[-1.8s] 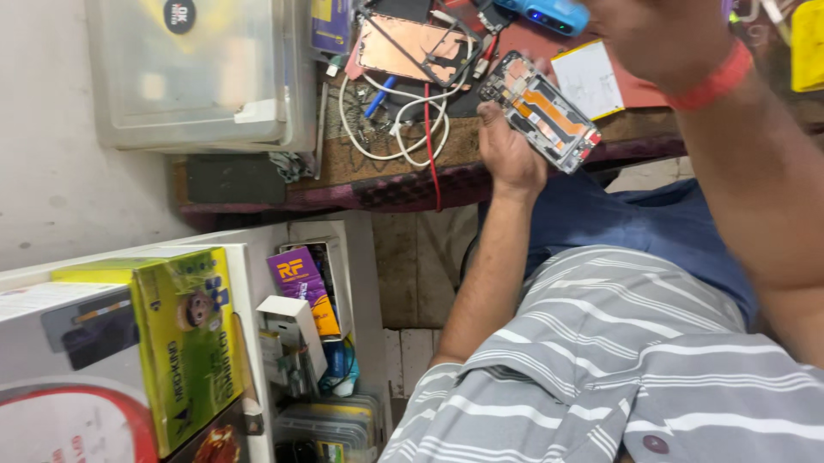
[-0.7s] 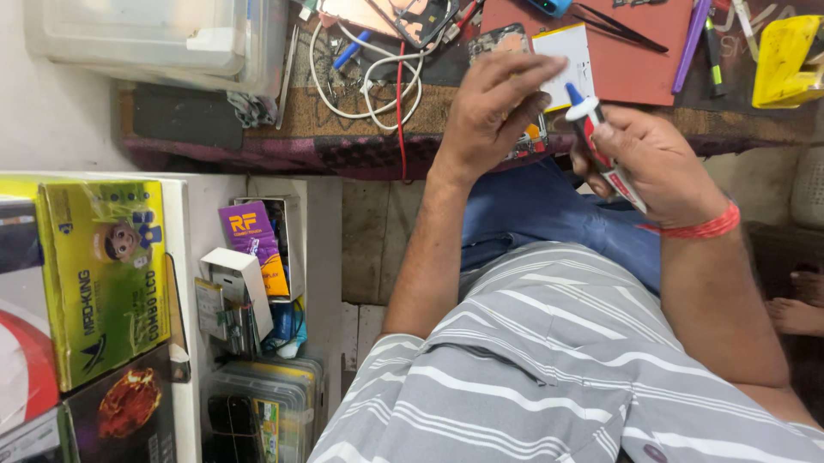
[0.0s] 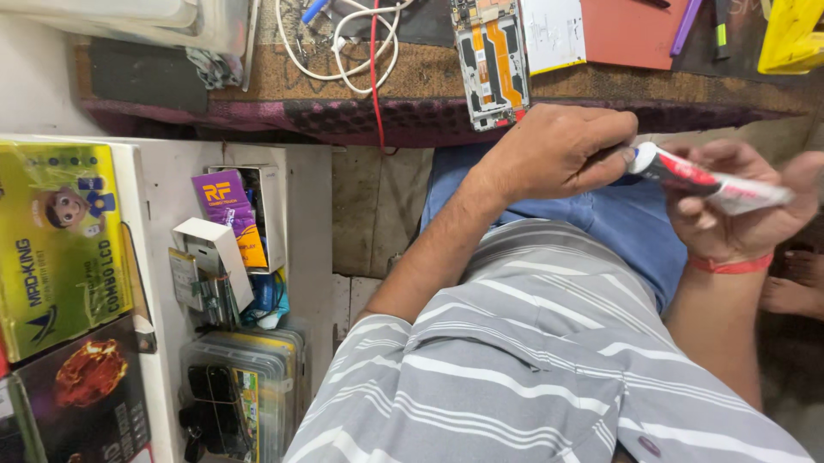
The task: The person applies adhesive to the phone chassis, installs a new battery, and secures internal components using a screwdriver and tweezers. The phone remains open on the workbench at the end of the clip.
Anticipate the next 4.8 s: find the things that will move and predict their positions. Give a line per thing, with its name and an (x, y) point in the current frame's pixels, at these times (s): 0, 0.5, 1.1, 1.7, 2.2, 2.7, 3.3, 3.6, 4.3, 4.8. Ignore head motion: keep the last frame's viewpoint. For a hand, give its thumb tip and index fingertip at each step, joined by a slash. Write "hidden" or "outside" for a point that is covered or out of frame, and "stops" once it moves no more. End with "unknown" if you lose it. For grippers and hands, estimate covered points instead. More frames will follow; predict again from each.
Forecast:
white and black adhesive tube: (706, 181) (677, 132) (676, 118) (681, 122) (688, 126) (628, 100) (570, 83) (565, 105) (535, 61) (529, 99)
blue adhesive tube cap: (627, 158) (581, 116) (585, 109) (592, 127) hidden hidden hidden hidden hidden hidden
left hand: (627, 158)/(612, 145) (581, 92)/(555, 137) (605, 110)/(575, 102) (594, 141)/(574, 130) (599, 134)/(570, 134) (450, 32)/(455, 37) (473, 140)/(438, 10) (475, 137)/(437, 5) (479, 119)/(438, 1) (481, 122)/outside
right hand: (801, 144)/(721, 133) (665, 115)/(630, 101) (663, 104)/(620, 100) (680, 114)/(633, 125) (676, 117)/(637, 128) (591, 82)/(600, 68) (537, 64)/(550, 50) (546, 79)/(553, 70) (497, 49)/(506, 41) (500, 76)/(506, 72)

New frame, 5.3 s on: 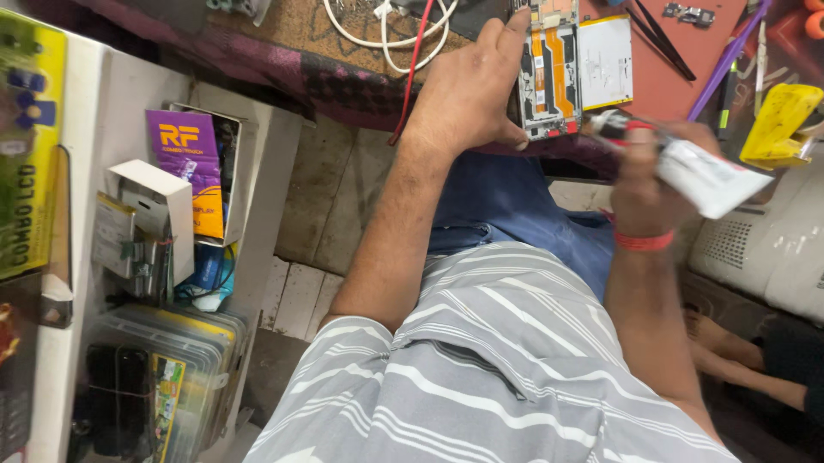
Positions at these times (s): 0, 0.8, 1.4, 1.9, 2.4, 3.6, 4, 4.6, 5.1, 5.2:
white and black adhesive tube: (680, 161) (703, 182) (705, 188) (707, 192) (703, 186) (702, 188) (703, 192) (704, 195) (707, 179) (717, 176)
blue adhesive tube cap: hidden (607, 102) (619, 119) (625, 124) (626, 123) (626, 131) (644, 124) (635, 149) (640, 151) (648, 151)
left hand: (518, 141)/(518, 7) (619, 84)/(627, 85) (637, 101)/(652, 90) (637, 111)/(651, 98) (637, 111)/(655, 97) (635, 110)/(645, 103) (661, 116)/(677, 96) (653, 140)/(641, 149) (661, 150)/(644, 143) (660, 153)/(654, 141)
right hand: (641, 125)/(647, 129) (721, 175)/(675, 165) (713, 169)/(671, 154) (706, 176)/(685, 160) (708, 168)/(679, 151) (698, 174)/(679, 161) (691, 176)/(686, 156) (689, 186)/(693, 165) (693, 175)/(674, 162) (701, 165)/(682, 156)

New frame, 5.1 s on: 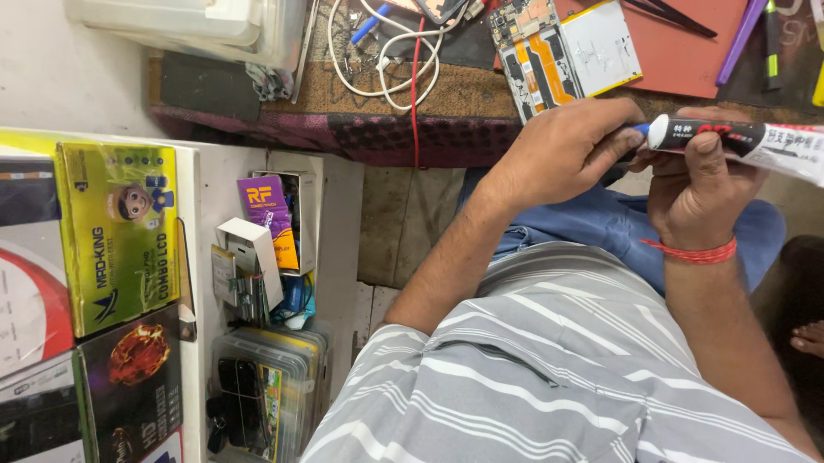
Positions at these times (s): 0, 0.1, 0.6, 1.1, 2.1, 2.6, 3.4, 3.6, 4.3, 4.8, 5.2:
open smartphone chassis: (536, 62) (536, 62) (536, 62) (536, 62) (520, 62) (549, 61) (551, 49) (550, 50) (572, 57) (586, 61) (581, 68)
white and black adhesive tube: (743, 141) (755, 136) (730, 73) outside (382, 5) stops
blue adhesive tube cap: (640, 131) (647, 129) (612, 106) (385, 42) (415, 22) stops
silver phone battery with yellow edges: (601, 48) (601, 48) (601, 48) (610, 46) (719, 31) (765, 34) (574, 63) (570, 64) (587, 72) (599, 73) (587, 92)
left hand: (644, 129)/(635, 124) (645, 133)/(642, 121) (615, 116)/(610, 95) (409, 33)/(370, 30) (501, 67)/(502, 52) (516, 69)/(530, 16) (547, 67)/(551, 14) (555, 62)/(554, 19) (576, 68)/(574, 31) (586, 69)/(587, 33) (588, 67)/(592, 37)
right hand: (710, 144)/(694, 132) (716, 131)/(702, 125) (668, 84)/(653, 94) (624, 66)/(651, 41) (717, 37)/(693, 6) (816, 6)/(741, 23) (576, 61)/(595, 34) (575, 66)/(595, 42) (600, 103)/(609, 77) (602, 107)/(621, 78) (633, 62)/(639, 45)

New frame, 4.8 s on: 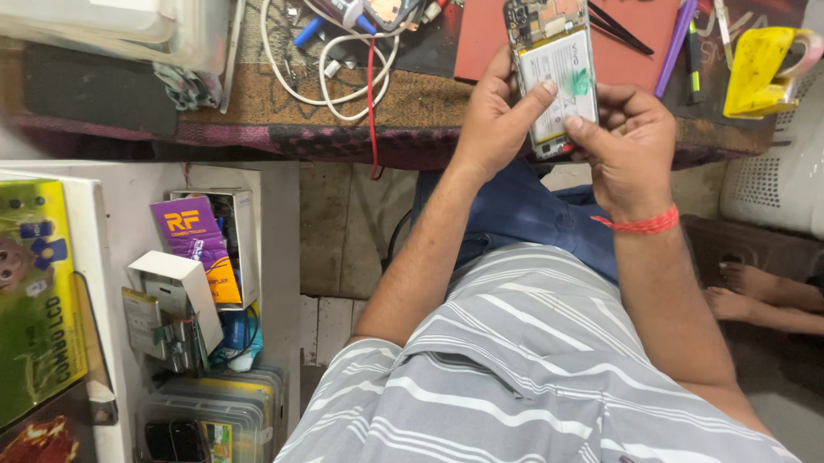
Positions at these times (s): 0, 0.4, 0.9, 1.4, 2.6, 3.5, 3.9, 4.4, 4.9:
open smartphone chassis: (554, 77) (548, 85) (557, 83) (554, 86) (558, 95) stops
silver phone battery with yellow edges: (558, 87) (547, 105) (549, 108) (548, 110) (551, 117) stops
left hand: (548, 84)/(547, 47) (552, 82)/(552, 52) (559, 89)/(555, 55) (558, 87)/(554, 55) (557, 93)/(553, 66) (562, 99)/(554, 63) stops
right hand: (567, 123)/(582, 94) (595, 79)/(599, 64) (587, 57)/(592, 47) (580, 58)/(587, 46) (585, 80)/(598, 74) (583, 70)/(610, 40) (587, 73)/(601, 45) (590, 66)/(601, 47) (583, 66)/(593, 45)

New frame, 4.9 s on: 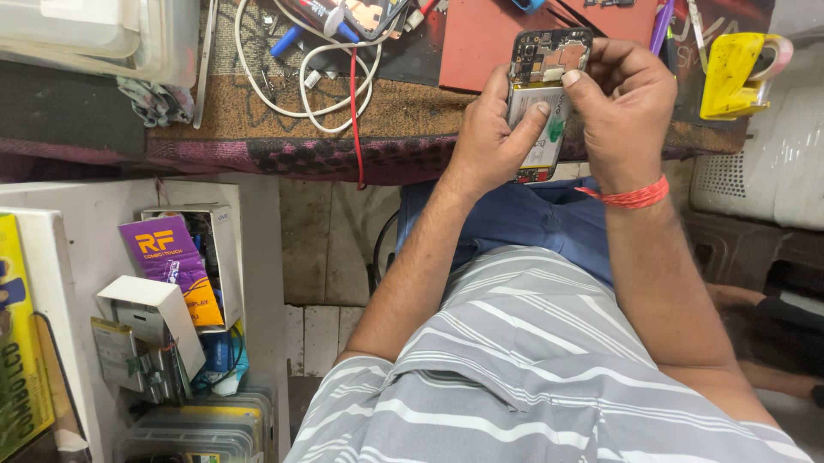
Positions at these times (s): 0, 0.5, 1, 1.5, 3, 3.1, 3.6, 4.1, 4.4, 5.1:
silver phone battery with yellow edges: (538, 126) (538, 125) (536, 123) (530, 129) (535, 120) (534, 121) (531, 118) (528, 113) (532, 120) (533, 121)
left hand: (543, 106)/(536, 68) (541, 104)/(532, 69) (537, 99)/(526, 59) (538, 108)/(527, 69) (536, 104)/(521, 74) stops
right hand: (570, 74)/(578, 53) (567, 73)/(580, 50) (571, 76)/(589, 58) (558, 94)/(570, 81) (553, 94)/(559, 74) (552, 95)/(560, 76) (558, 94)/(564, 64) (565, 96)/(569, 63) (570, 73)/(584, 53) (558, 84)/(575, 74)

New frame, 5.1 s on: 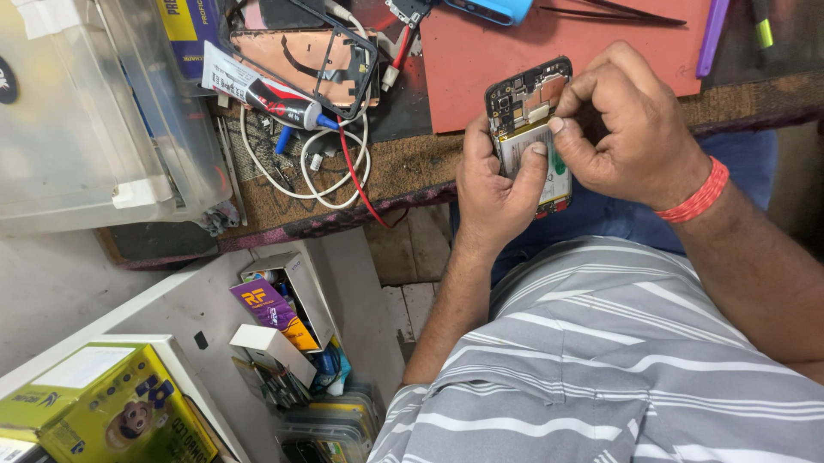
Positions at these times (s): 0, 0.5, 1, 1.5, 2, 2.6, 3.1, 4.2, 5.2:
right hand: (554, 120)/(572, 107) (558, 117)/(574, 114) (566, 112)/(584, 105) (559, 106)/(585, 105) (561, 106)/(580, 97) (550, 104)/(577, 106) (552, 139)/(549, 119) (544, 122)/(541, 106) (551, 120)/(555, 105)

